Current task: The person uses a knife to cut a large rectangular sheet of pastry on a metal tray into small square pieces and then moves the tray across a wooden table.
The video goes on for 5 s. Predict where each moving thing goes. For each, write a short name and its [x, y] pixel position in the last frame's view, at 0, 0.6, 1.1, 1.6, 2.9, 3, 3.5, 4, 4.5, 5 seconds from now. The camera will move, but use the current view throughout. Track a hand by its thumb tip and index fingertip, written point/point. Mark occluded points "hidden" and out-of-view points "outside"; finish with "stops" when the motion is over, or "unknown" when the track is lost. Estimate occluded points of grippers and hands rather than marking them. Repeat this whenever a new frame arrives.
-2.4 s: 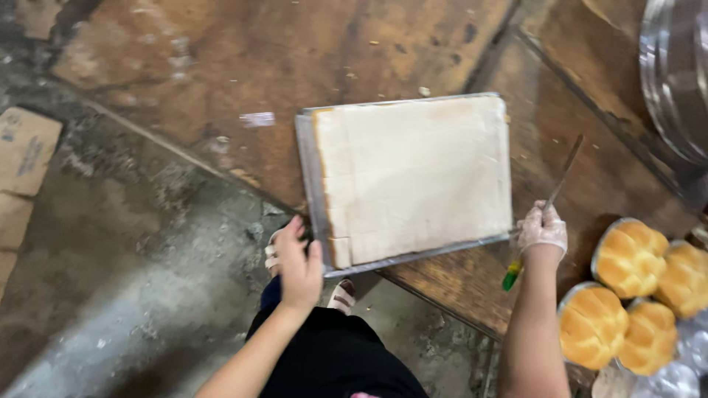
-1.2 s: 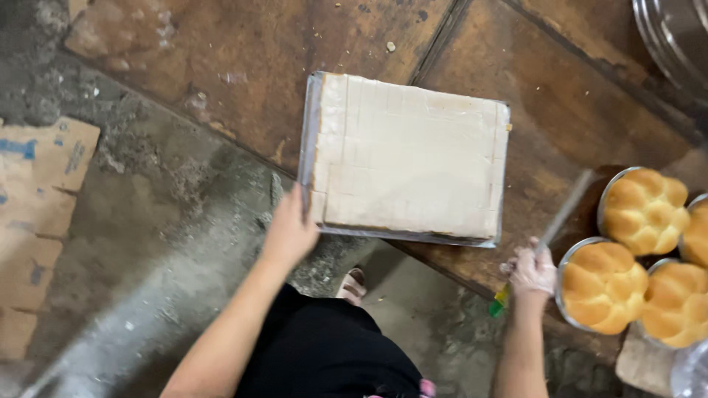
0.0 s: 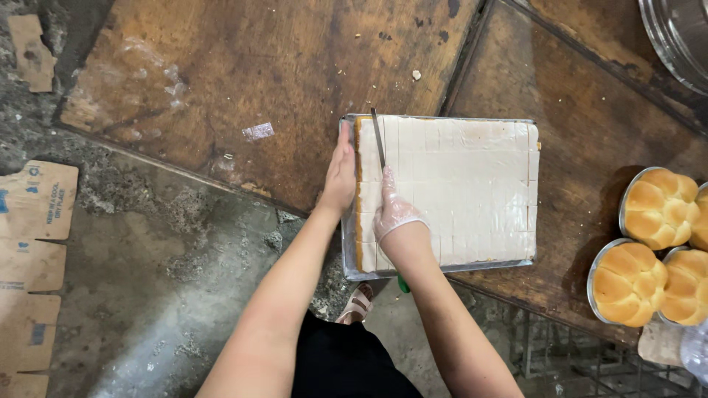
long knife with green and yellow handle: [387, 190] [385, 188] [388, 188] [391, 186] [389, 185] [390, 184] [394, 190] [393, 190] [396, 191] [404, 191]
left hand: [348, 149]/[345, 127] [348, 138]/[352, 118] [350, 139]/[352, 119] [359, 141]/[355, 119] [362, 140]/[358, 118] [363, 141]/[357, 119] [366, 141]/[358, 117] [366, 140]/[359, 116] [370, 139]/[362, 116] [370, 145]/[366, 123]
right hand: [383, 209]/[391, 167] [380, 206]/[388, 164] [385, 199]/[388, 161] [387, 200]/[394, 161] [386, 194]/[389, 157] [388, 196]/[391, 159] [391, 195]/[391, 159] [390, 197]/[391, 161] [393, 200]/[393, 166] [401, 198]/[401, 161]

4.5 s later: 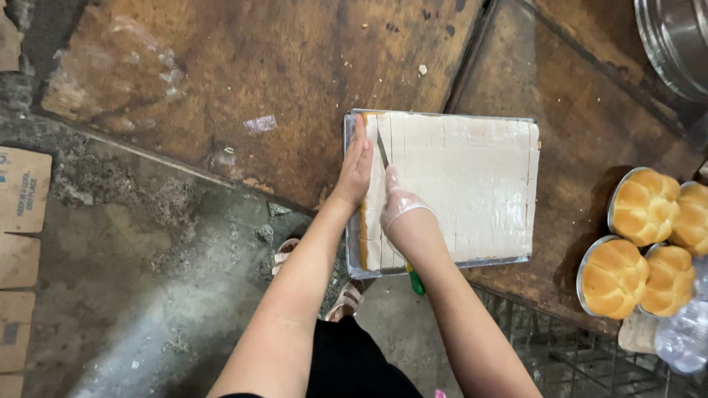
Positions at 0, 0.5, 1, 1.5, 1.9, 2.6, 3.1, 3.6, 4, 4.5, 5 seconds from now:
long knife with green and yellow handle: [395, 199] [403, 198] [404, 203] [405, 206] [403, 206] [404, 212] [406, 214] [406, 225] [404, 226] [406, 233] [407, 242]
left hand: [367, 144]/[357, 120] [368, 151]/[362, 127] [371, 146]/[364, 123] [380, 151]/[364, 124] [376, 275]/[359, 204] [380, 266]/[360, 199] [382, 266]/[361, 199] [384, 260]/[364, 196] [383, 257]/[363, 191] stops
right hand: [393, 207]/[391, 173] [400, 206]/[400, 168] [403, 205]/[401, 172] [406, 211]/[404, 175] [401, 210]/[400, 172] [400, 219]/[403, 178] [401, 223]/[404, 182] [403, 230]/[404, 191] [404, 237]/[405, 195] [401, 242]/[405, 201] [400, 251]/[406, 210]

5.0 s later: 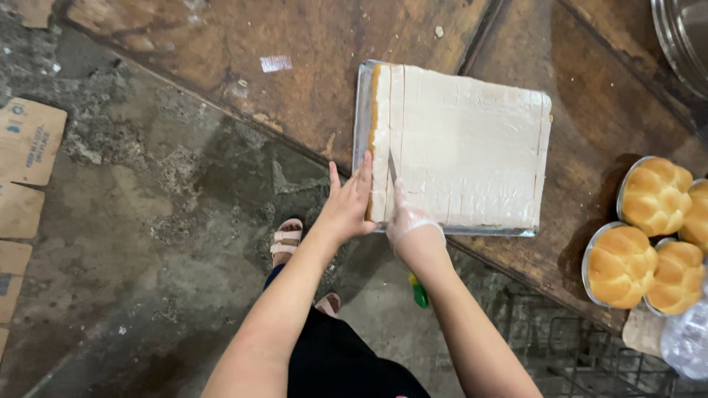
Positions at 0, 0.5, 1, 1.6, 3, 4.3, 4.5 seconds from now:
long knife with green and yellow handle: [403, 212] [405, 225] [405, 237] [404, 244] [399, 265] [388, 294] [410, 314]
right hand: [396, 220]/[402, 182] [398, 222]/[401, 191] [399, 234]/[400, 204] [395, 248]/[397, 217] [391, 270]/[398, 231] [383, 323]/[392, 275] [420, 354]/[419, 306]

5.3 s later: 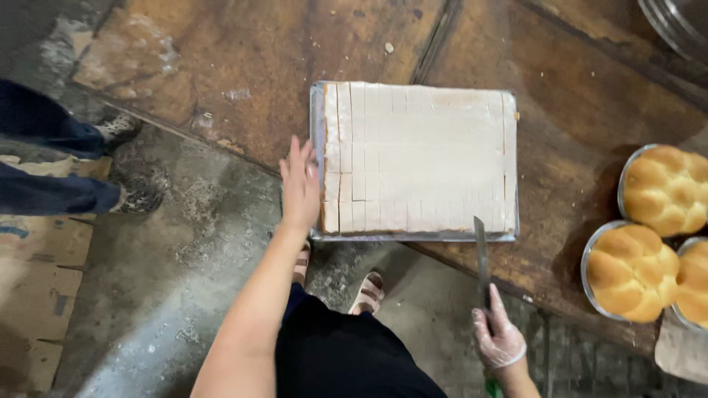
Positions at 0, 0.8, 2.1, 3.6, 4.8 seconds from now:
long knife with green and yellow handle: [485, 298] [487, 283] [491, 286] [500, 292] [541, 343]
left hand: [311, 167]/[294, 139] [313, 187]/[306, 168] [322, 231]/[301, 204] [336, 242]/[293, 185] [392, 253]/[374, 215]
right hand: [477, 318]/[495, 288] [478, 300]/[495, 270] [481, 303]/[498, 272] [488, 301]/[502, 277] [527, 353]/[543, 329]

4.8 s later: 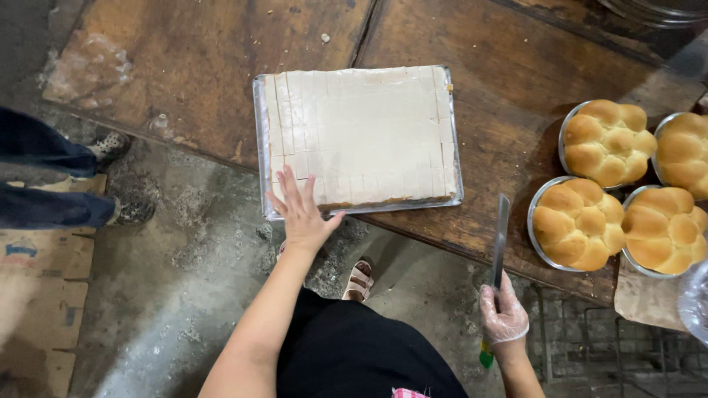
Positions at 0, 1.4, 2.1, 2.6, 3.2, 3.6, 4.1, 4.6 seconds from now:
metal tray with white-topped pastry sheet: [358, 140] [358, 140] [358, 140] [358, 140] [358, 140] [354, 129] [302, 33] outside
long knife with green and yellow handle: [496, 281] [550, 347] [563, 390] [523, 257] [485, 185] [468, 197] [413, 102] [403, 9]
left hand: [344, 214]/[308, 175] [411, 209]/[414, 163] [456, 216]/[473, 172] [289, 184]/[275, 166] [253, 201]/[238, 194] [251, 182]/[254, 179] [202, 83]/[207, 82] outside
right hand: [483, 292]/[497, 267] [533, 352]/[555, 337] [544, 390]/[569, 377] [517, 259]/[509, 257] [472, 185]/[478, 174] [460, 189]/[467, 177] [398, 98]/[411, 91] [390, 5]/[399, 2]

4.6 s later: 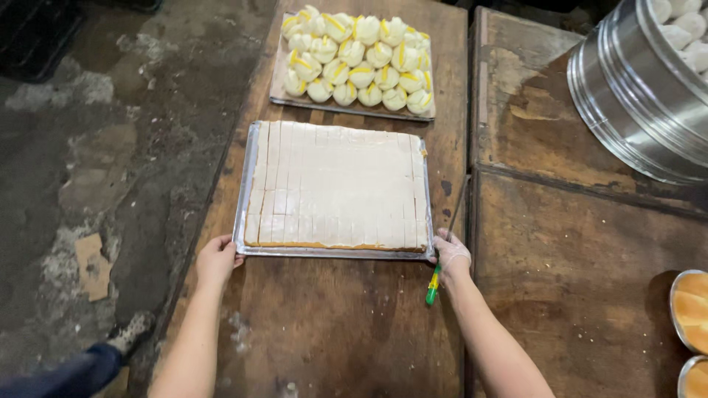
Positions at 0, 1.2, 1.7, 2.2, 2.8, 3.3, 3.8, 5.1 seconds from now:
metal tray with white-topped pastry sheet: [335, 188] [342, 132] [337, 108] [331, 91] [340, 92] stops
long knife with green and yellow handle: [447, 240] [444, 183] [436, 158] [436, 142] [458, 228] [361, 143] [342, 149] [365, 220]
left hand: [233, 243]/[236, 239] [244, 169]/[248, 165] [248, 145]/[250, 142] [241, 136]/[242, 130] [274, 195]/[266, 175] [290, 222]/[280, 204] [293, 221]/[282, 204] [344, 319]/[337, 295]
right hand: [435, 238]/[439, 231] [426, 186]/[428, 179] [423, 158]/[424, 153] [425, 145]/[427, 141] [461, 248]/[464, 225] [375, 169]/[375, 159] [346, 152]/[344, 156] outside

